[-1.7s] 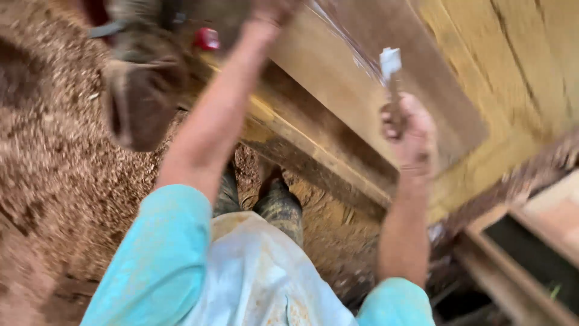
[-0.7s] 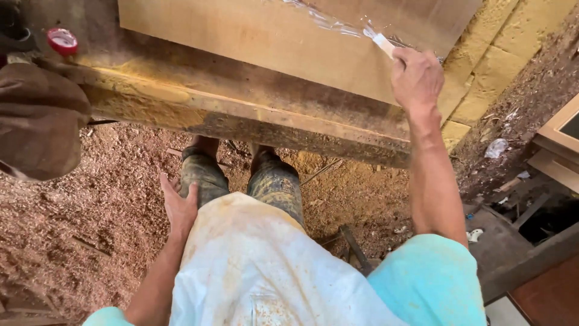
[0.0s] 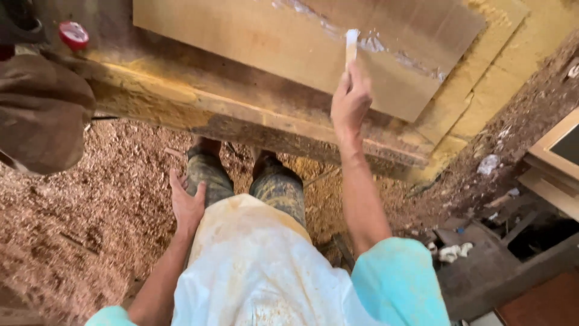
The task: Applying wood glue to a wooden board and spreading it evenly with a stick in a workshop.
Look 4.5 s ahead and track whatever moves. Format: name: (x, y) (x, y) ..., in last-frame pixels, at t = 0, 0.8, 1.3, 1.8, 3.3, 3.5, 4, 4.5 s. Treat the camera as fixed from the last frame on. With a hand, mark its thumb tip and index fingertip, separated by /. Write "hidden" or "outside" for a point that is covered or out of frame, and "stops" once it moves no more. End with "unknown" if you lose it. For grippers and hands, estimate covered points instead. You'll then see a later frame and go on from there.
flat wooden glue stick: (351, 59) (396, 76) (413, 73) (398, 54) outside outside outside outside
left hand: (204, 180)/(171, 168) (206, 180)/(173, 164) (200, 180)/(169, 167) (200, 181)/(167, 170) (196, 193)/(168, 190) (193, 197)/(168, 194) (184, 202)/(160, 198) (186, 202)/(163, 197)
right hand: (348, 75)/(350, 63) (398, 88)/(399, 80) (414, 76)/(409, 73) (400, 68)/(397, 57) outside outside (240, 2)/outside (250, 0)/outside

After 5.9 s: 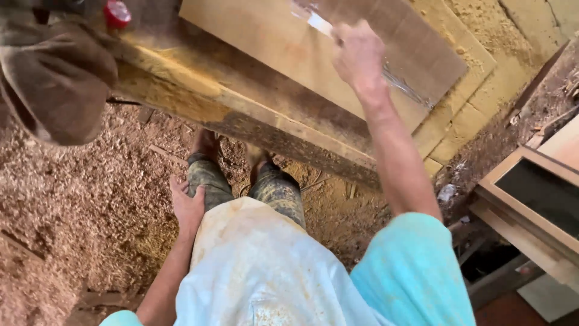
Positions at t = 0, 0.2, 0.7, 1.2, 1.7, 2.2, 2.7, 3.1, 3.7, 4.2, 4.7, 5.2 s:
flat wooden glue stick: (332, 32) (411, 99) (422, 112) (424, 116) (424, 127) (431, 122) (437, 129) (435, 129) (415, 114) (423, 114) (455, 128) (443, 117)
left hand: (201, 185)/(170, 175) (204, 184)/(175, 169) (210, 182)/(182, 162) (210, 180)/(184, 162) (210, 178)/(184, 160) (215, 175)/(190, 157) (214, 175)/(188, 156) (212, 175)/(186, 156) (210, 175)/(184, 156) (211, 177)/(184, 159) (210, 180)/(182, 162) (210, 180)/(181, 163)
right hand: (347, 46)/(337, 39) (412, 111)/(407, 103) (422, 121)/(420, 113) (423, 127)/(425, 119) (420, 136)/(425, 129) (433, 133)/(433, 127) (438, 136)/(439, 129) (435, 142)/(438, 135) (413, 123)/(415, 115) (434, 121)/(429, 114) (458, 134)/(455, 125) (449, 127)/(442, 118)

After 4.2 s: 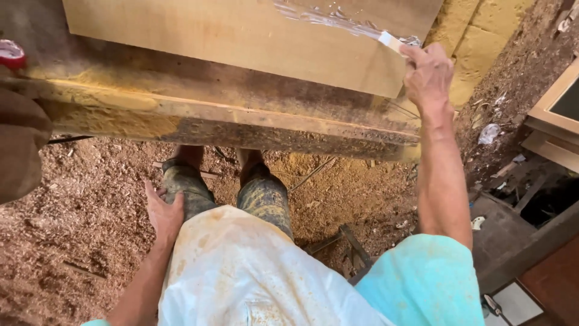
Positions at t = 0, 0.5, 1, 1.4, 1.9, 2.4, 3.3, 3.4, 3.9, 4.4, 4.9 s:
flat wooden glue stick: (401, 48) (446, 54) (428, 45) (389, 32) (464, 69) outside (400, 29) (423, 35) (366, 26) (445, 45) (386, 34)
left hand: (179, 192)/(146, 180) (179, 195)/(145, 185) (178, 195)/(144, 186) (179, 196)/(146, 184) (161, 193)/(137, 183) (148, 202)/(125, 197) (167, 178)/(136, 170) (175, 175)/(140, 167) (186, 173)/(152, 160) stops
right hand: (416, 53)/(409, 45) (451, 61)/(445, 50) (438, 55)/(427, 46) (397, 44)/(390, 38) (460, 75)/(459, 64) outside (409, 39)/(398, 28) (432, 43)/(422, 34) (372, 39)/(361, 30) (443, 54)/(436, 47) (389, 43)/(378, 37)

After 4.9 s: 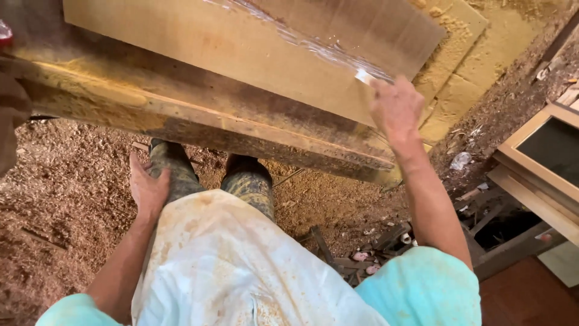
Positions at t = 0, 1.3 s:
flat wooden glue stick: (374, 83) outside
left hand: (165, 169)/(134, 152) (42, 67)/outside
right hand: (374, 92)/(366, 84) (51, 4)/outside

